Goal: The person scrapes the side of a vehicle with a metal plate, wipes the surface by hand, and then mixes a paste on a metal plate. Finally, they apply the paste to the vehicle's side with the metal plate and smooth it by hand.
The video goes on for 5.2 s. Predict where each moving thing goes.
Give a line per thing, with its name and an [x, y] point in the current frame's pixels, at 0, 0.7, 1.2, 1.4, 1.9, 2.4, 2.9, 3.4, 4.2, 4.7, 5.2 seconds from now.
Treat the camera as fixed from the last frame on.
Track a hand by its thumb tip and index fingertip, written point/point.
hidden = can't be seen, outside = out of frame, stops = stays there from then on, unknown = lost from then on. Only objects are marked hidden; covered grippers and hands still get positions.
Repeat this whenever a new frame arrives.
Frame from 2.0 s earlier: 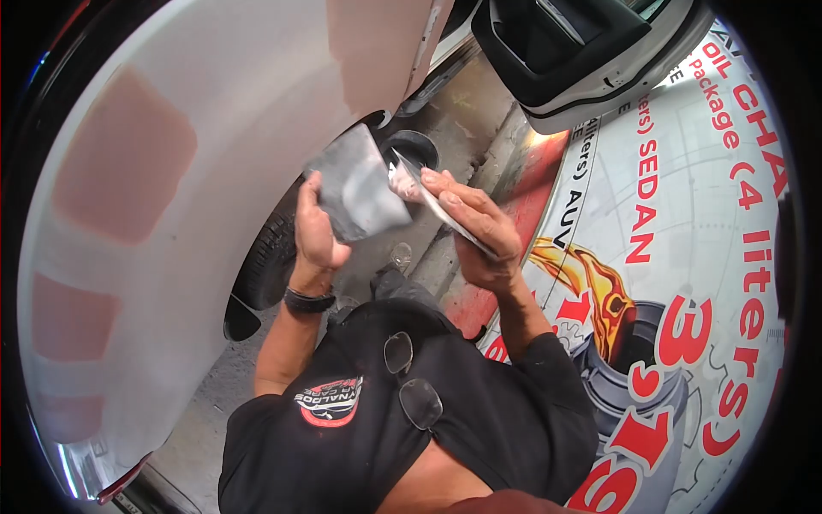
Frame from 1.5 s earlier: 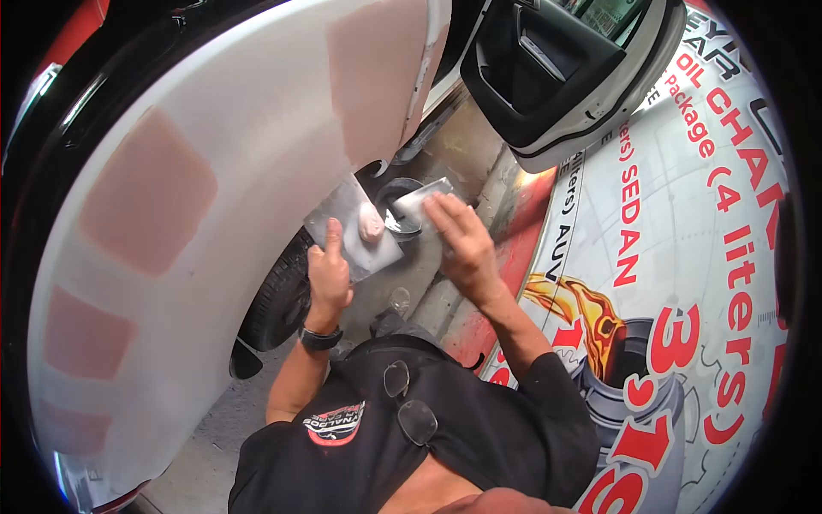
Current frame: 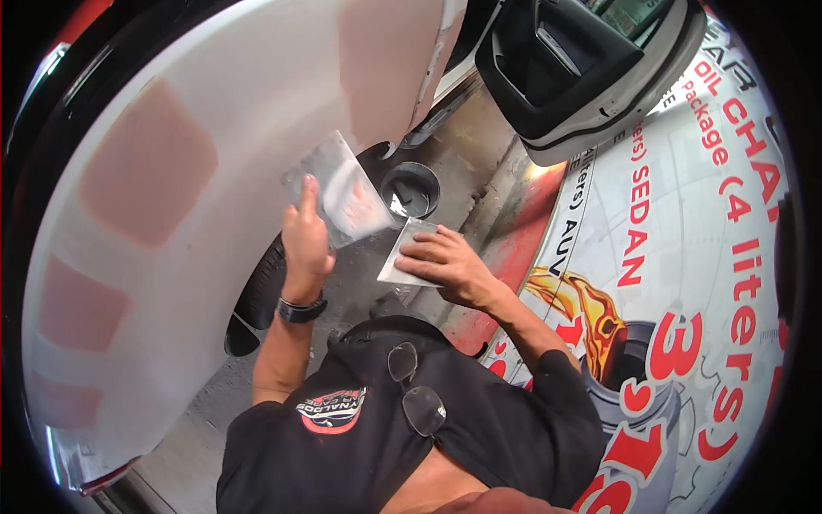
metal putty plate: [338, 190] [358, 198] [354, 204] [349, 205] [350, 199] [346, 200] [355, 205] [333, 197] [326, 209] [337, 208] [401, 208]
metal putty plate: [415, 254] [434, 186] [428, 192] [408, 203] [403, 218] [396, 208] [424, 189] [430, 230] [416, 209] [396, 214] [445, 190]
left hand: [316, 178]/[342, 185] [335, 194]/[361, 199] [338, 202]/[357, 229] [331, 196]/[359, 216] [329, 191]/[355, 216] [333, 194]/[352, 218] [335, 197]/[352, 227] [304, 187]/[334, 184] [313, 204]/[337, 218] [324, 208]/[347, 230] [383, 195]/[401, 199]
right hand: [426, 278]/[405, 261] [443, 223]/[417, 193] [414, 231]/[393, 205] [431, 227]/[395, 198] [419, 231]/[401, 201] [403, 228]/[382, 208] [433, 215]/[413, 186] [430, 258]/[411, 240] [407, 237]/[386, 209] [414, 236]/[384, 211] [454, 216]/[434, 184]

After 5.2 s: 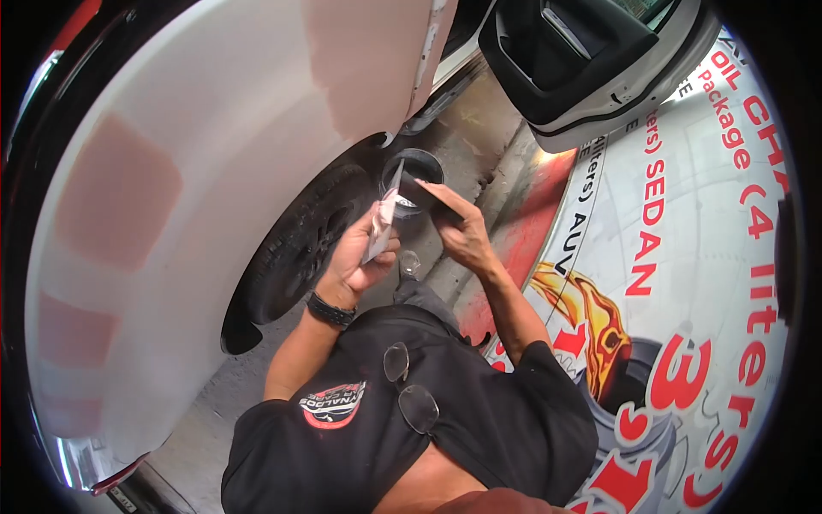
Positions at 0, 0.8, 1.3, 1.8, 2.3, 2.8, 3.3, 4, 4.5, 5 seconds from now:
metal putty plate: [384, 215] [394, 129] [436, 147] [450, 163] [445, 173] [420, 173] [412, 139] [404, 151] [421, 158] [418, 155]
metal putty plate: [430, 195] [476, 155] [487, 141] [502, 148] [491, 152] [470, 189] [484, 171] [462, 153] [453, 144] [464, 162]
left hand: [364, 201]/[383, 206] [377, 122]/[394, 122] [416, 134]/[425, 130] [434, 149]/[437, 149] [436, 168]/[449, 176] [415, 168]/[419, 195] [404, 154]/[429, 146] [390, 153]/[416, 168] [401, 150]/[419, 151] [415, 152]/[417, 189]
right hand: [442, 223]/[416, 191] [491, 182]/[471, 160] [492, 165]/[478, 140] [506, 137]/[492, 137] [492, 169]/[489, 143] [472, 215]/[460, 201] [490, 198]/[486, 175] [470, 177]/[452, 154] [478, 164]/[454, 138] [471, 190]/[449, 178]

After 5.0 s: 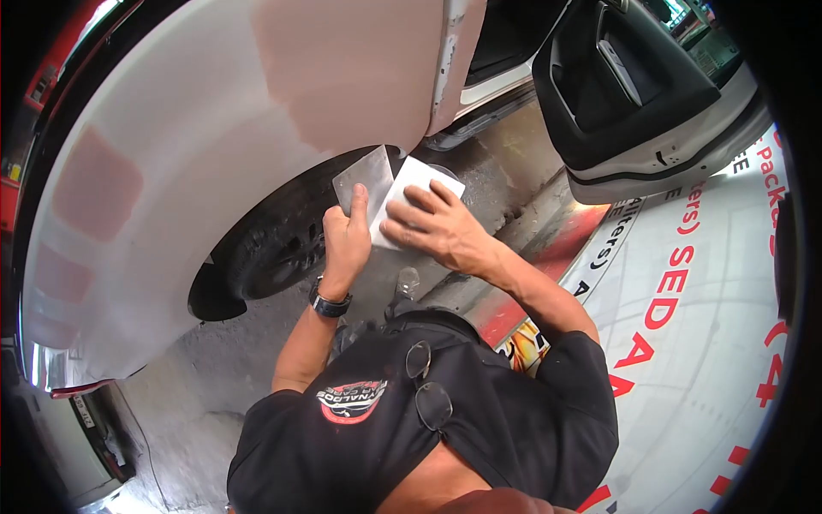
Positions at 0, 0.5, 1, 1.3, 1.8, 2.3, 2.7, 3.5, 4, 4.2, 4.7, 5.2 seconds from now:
metal putty plate: [367, 188] [369, 188] [348, 181] [351, 187] [357, 184] [361, 194] [374, 192] [361, 189] [352, 170] [362, 193] [385, 209] [354, 162]
metal putty plate: [416, 206] [424, 226] [415, 200] [430, 176] [419, 183] [407, 230] [423, 212] [413, 208] [404, 214] [432, 176] [457, 170] [425, 177]
left hand: [359, 186]/[362, 224] [337, 177]/[372, 164] [331, 178]/[360, 185] [334, 181]/[363, 207] [331, 176]/[362, 172] [349, 188]/[362, 218] [351, 184]/[371, 177] [359, 193]/[360, 244] [338, 170]/[377, 160] [334, 176]/[364, 172] [364, 194]/[376, 219] [325, 152]/[357, 145]
right hand: [420, 240]/[389, 222] [422, 246]/[402, 220] [434, 214]/[408, 184] [426, 210]/[402, 178] [447, 204]/[405, 178] [422, 250]/[392, 242] [445, 226]/[408, 191] [423, 247]/[392, 229] [420, 256]/[395, 228] [442, 207]/[418, 183] [445, 211]/[431, 185] [425, 222]/[402, 186]

